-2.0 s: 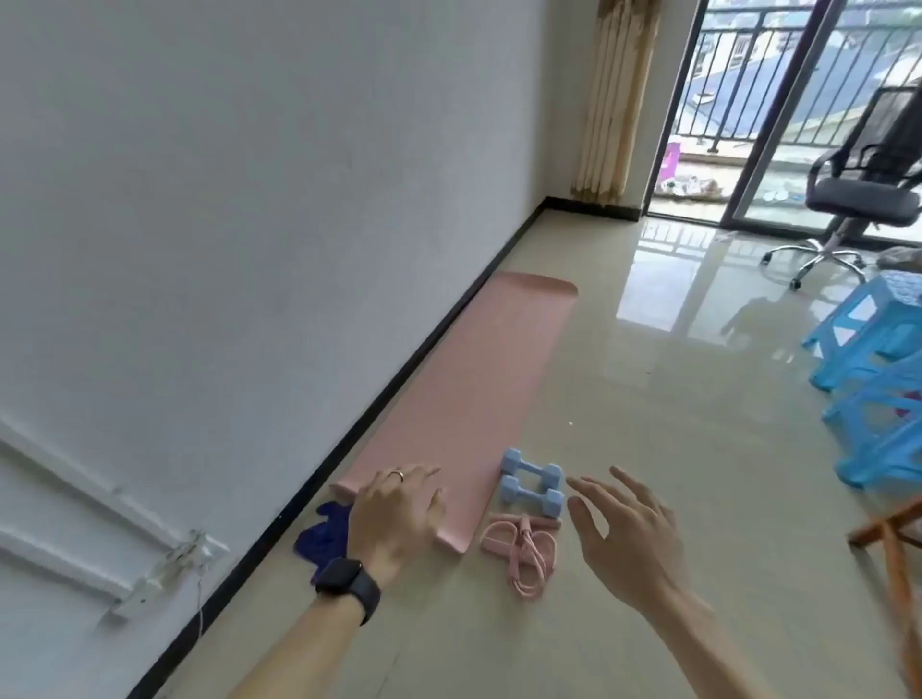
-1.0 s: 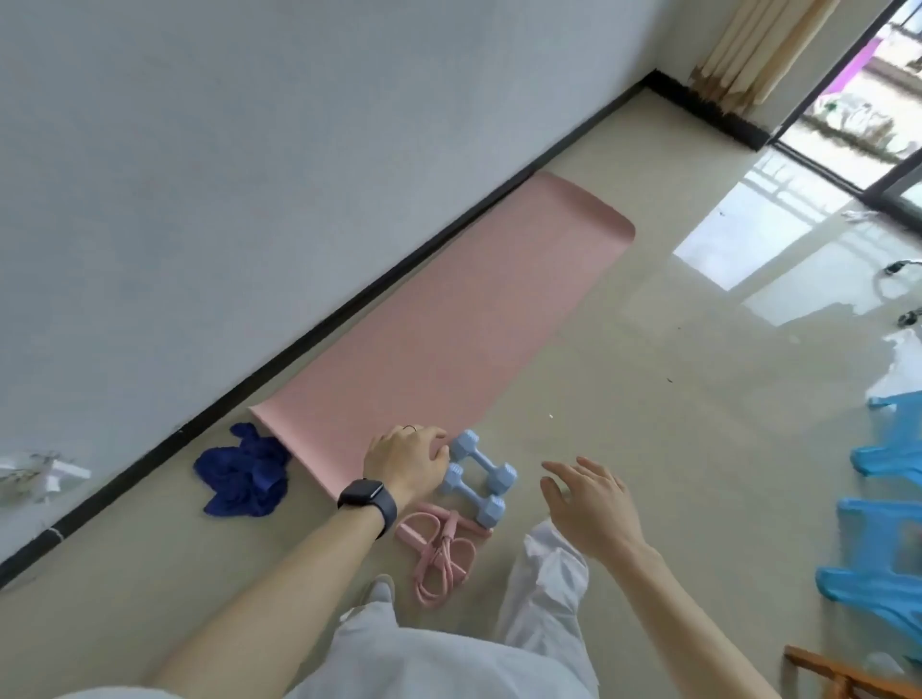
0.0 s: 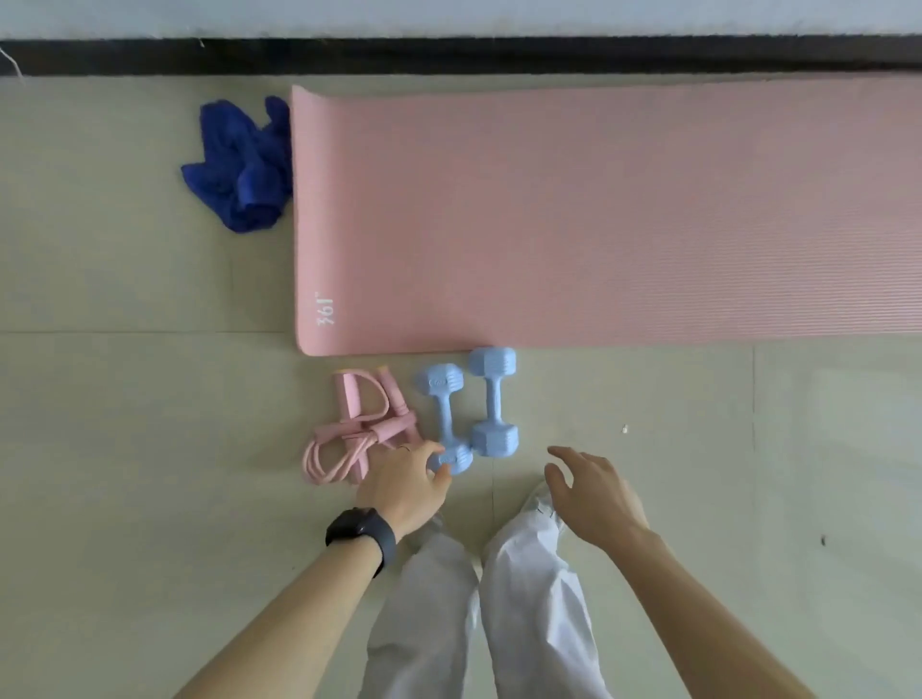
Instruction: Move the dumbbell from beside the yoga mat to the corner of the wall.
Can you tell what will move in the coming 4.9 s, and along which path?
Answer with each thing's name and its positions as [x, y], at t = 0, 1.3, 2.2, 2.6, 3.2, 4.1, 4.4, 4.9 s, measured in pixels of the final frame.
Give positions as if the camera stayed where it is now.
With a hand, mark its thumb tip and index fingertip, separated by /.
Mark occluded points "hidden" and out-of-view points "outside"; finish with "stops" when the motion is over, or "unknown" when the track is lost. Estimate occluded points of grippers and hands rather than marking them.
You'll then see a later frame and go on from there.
light blue dumbbell: [447, 418] [432, 500] hidden hidden hidden hidden hidden outside
light blue dumbbell: [494, 402] [540, 510] hidden hidden hidden hidden hidden outside
left hand: [446, 462]/[444, 447] [446, 494]/[432, 475] unknown
right hand: [554, 461]/[549, 441] [526, 507]/[532, 483] unknown

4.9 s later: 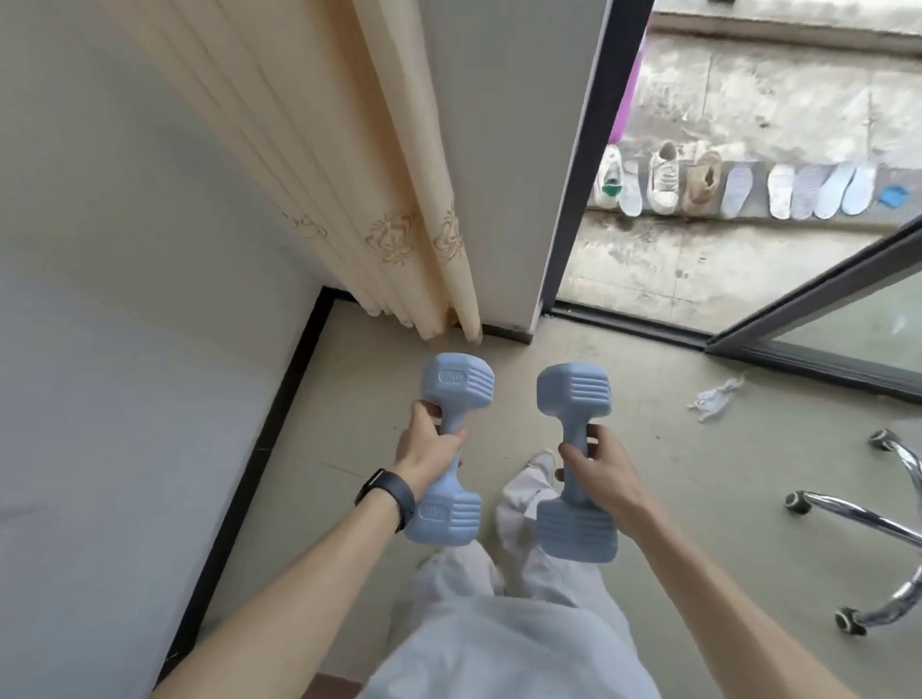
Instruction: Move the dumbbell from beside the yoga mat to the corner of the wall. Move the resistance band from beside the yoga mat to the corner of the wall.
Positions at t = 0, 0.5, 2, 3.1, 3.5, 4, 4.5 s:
light blue dumbbell: [449, 448] [464, 385] [481, 364] [474, 355] [474, 355] hidden hidden
light blue dumbbell: [576, 460] [525, 400] [511, 370] [504, 364] [504, 364] hidden hidden
left hand: [462, 426]/[442, 416] [472, 374]/[464, 372] [486, 358]/[481, 354] [425, 272]/[431, 259] [175, 281]/[168, 251] outside unknown
right hand: [564, 446]/[567, 440] [519, 392]/[525, 392] [507, 369]/[513, 359] [474, 282]/[473, 268] [244, 228]/[229, 212] outside unknown

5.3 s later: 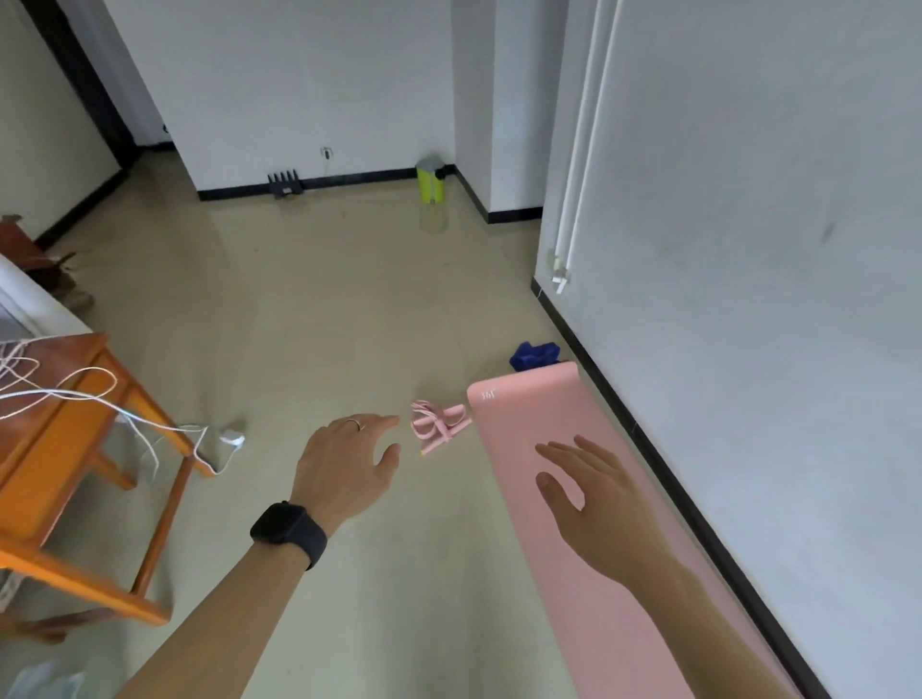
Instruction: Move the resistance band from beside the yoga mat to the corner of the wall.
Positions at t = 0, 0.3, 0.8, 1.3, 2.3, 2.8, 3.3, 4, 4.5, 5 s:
pink resistance band: [438, 424] [438, 424] [438, 424] [438, 424] [434, 417] [429, 335] [488, 253] [500, 523] outside hidden
left hand: [392, 444]/[395, 415] [365, 371]/[369, 355] [376, 325]/[380, 321] [402, 344]/[403, 344] [408, 433]/[416, 427] [400, 340]/[406, 342] [448, 263]/[465, 250] [477, 467]/[514, 463] outside unknown
right hand: [545, 476]/[539, 448] [465, 388]/[465, 370] [444, 329]/[447, 327] [439, 338]/[441, 339] [447, 434]/[447, 429] [437, 346]/[437, 346] [478, 279]/[488, 269] [420, 554]/[458, 556] outside unknown

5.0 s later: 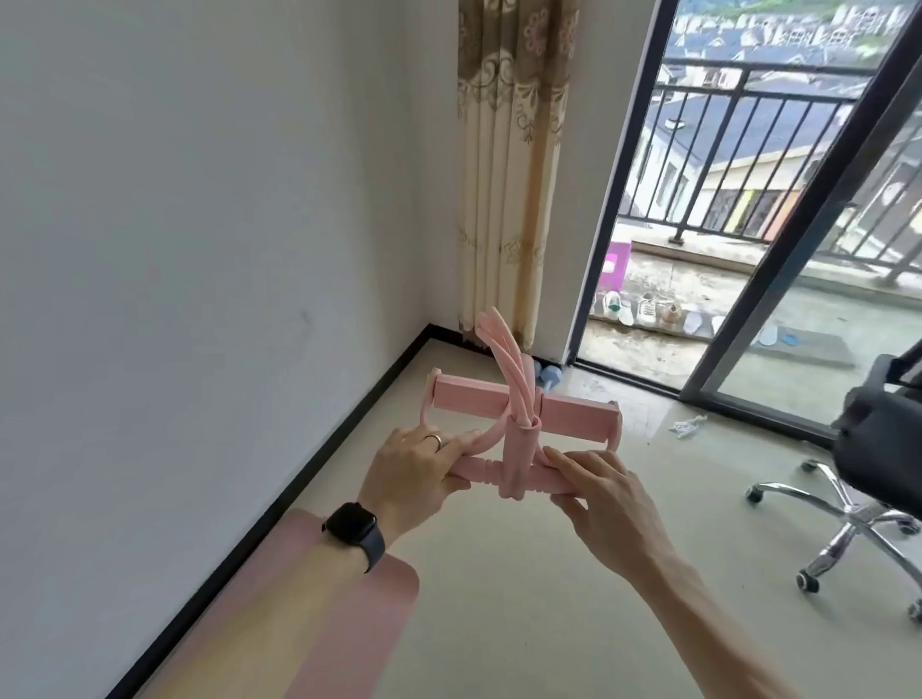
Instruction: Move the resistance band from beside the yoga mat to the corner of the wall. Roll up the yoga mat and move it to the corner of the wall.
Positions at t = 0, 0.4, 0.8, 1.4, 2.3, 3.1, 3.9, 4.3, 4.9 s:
pink resistance band: [520, 421] [513, 363] [498, 350] [473, 345] [489, 375] [492, 389] [492, 389] [492, 389] hidden
left hand: [461, 494]/[472, 437] [481, 404]/[482, 371] [480, 345]/[479, 339] [457, 333]/[461, 328] [466, 373]/[472, 365] [462, 361]/[465, 355] [436, 238]/[431, 234] [431, 246]/[417, 243] [438, 360]/[408, 366]
right hand: [553, 504]/[544, 452] [540, 400]/[530, 372] [525, 360]/[510, 354] [482, 334]/[478, 340] [491, 382]/[492, 372] [488, 369]/[489, 366] [465, 222]/[462, 222] [464, 213]/[454, 220] [447, 306]/[425, 310]

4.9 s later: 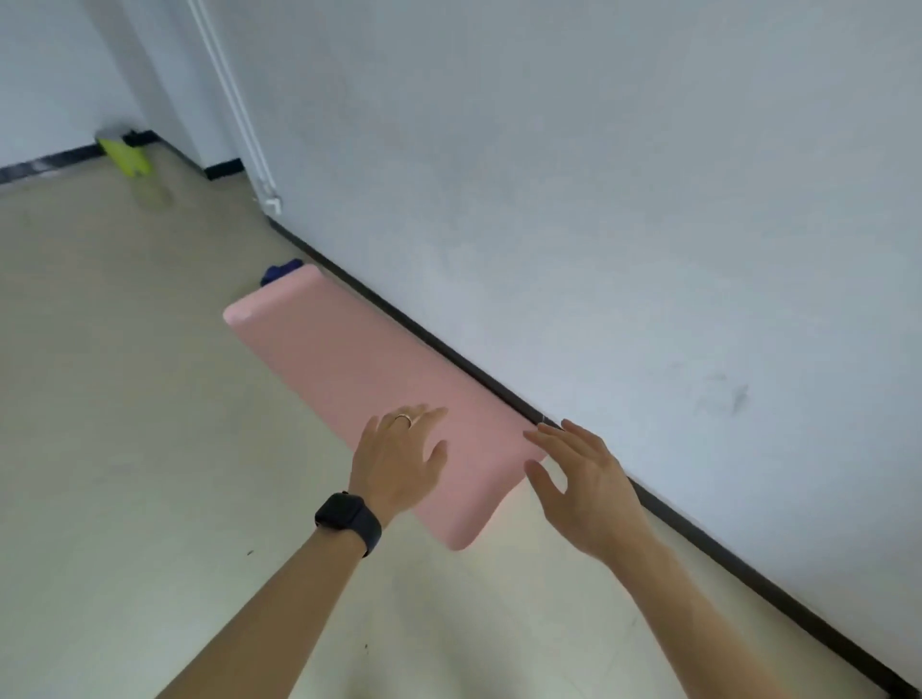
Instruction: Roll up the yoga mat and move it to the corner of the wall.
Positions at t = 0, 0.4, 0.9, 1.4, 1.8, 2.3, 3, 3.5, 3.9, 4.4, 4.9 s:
pink yoga mat: [367, 382] [367, 382] [367, 382] [367, 382] [367, 382] [367, 382] [367, 382] [306, 322] [304, 313] [292, 309] [288, 313]
left hand: [442, 440]/[443, 406] [142, 403]/[150, 374] [132, 333]/[141, 318] [122, 255]/[130, 249] [161, 237]/[172, 235] [238, 289]/[243, 286] [256, 299]/[253, 285] [276, 296]/[274, 290] [275, 298]/[274, 289] [268, 304]/[273, 296] [274, 306]/[275, 295]
right hand: [532, 464]/[529, 432] [244, 399]/[245, 373] [198, 331]/[204, 319] [174, 238]/[181, 236] [195, 226]/[204, 226] [254, 287]/[263, 287] [279, 332]/[285, 321] [276, 331]/[283, 319] [275, 329]/[283, 319] [273, 286]/[280, 292] [281, 293]/[288, 297]

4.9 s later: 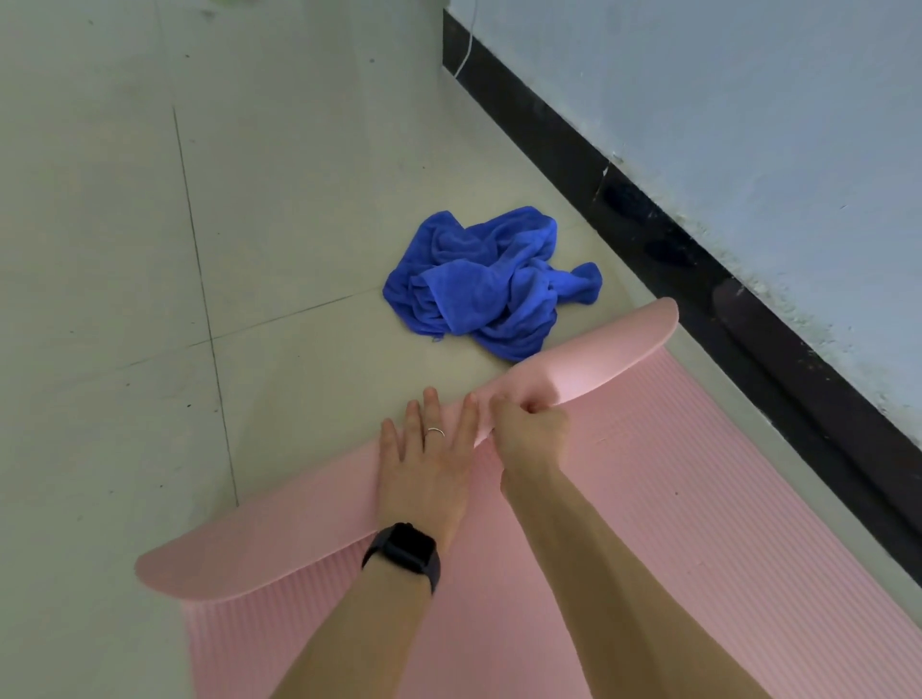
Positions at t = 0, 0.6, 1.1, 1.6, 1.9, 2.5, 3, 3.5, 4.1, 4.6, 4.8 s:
pink yoga mat: [511, 533] [513, 561] [507, 562] [521, 593] [533, 601] [556, 644] outside outside outside outside outside
left hand: [451, 455]/[467, 398] [442, 474]/[452, 432] [488, 467]/[480, 415] [513, 545]/[516, 504] [520, 514]/[505, 454] [552, 593]/[516, 504] [568, 644]/[558, 548] outside/[586, 632] outside outside outside
right hand: [497, 396]/[517, 410] [520, 416]/[550, 439] [518, 462]/[520, 493] [573, 475]/[584, 499] [586, 510]/[598, 452] [628, 587]/[607, 538] [638, 632]/[611, 552] outside/[631, 626] outside/[650, 681] outside outside

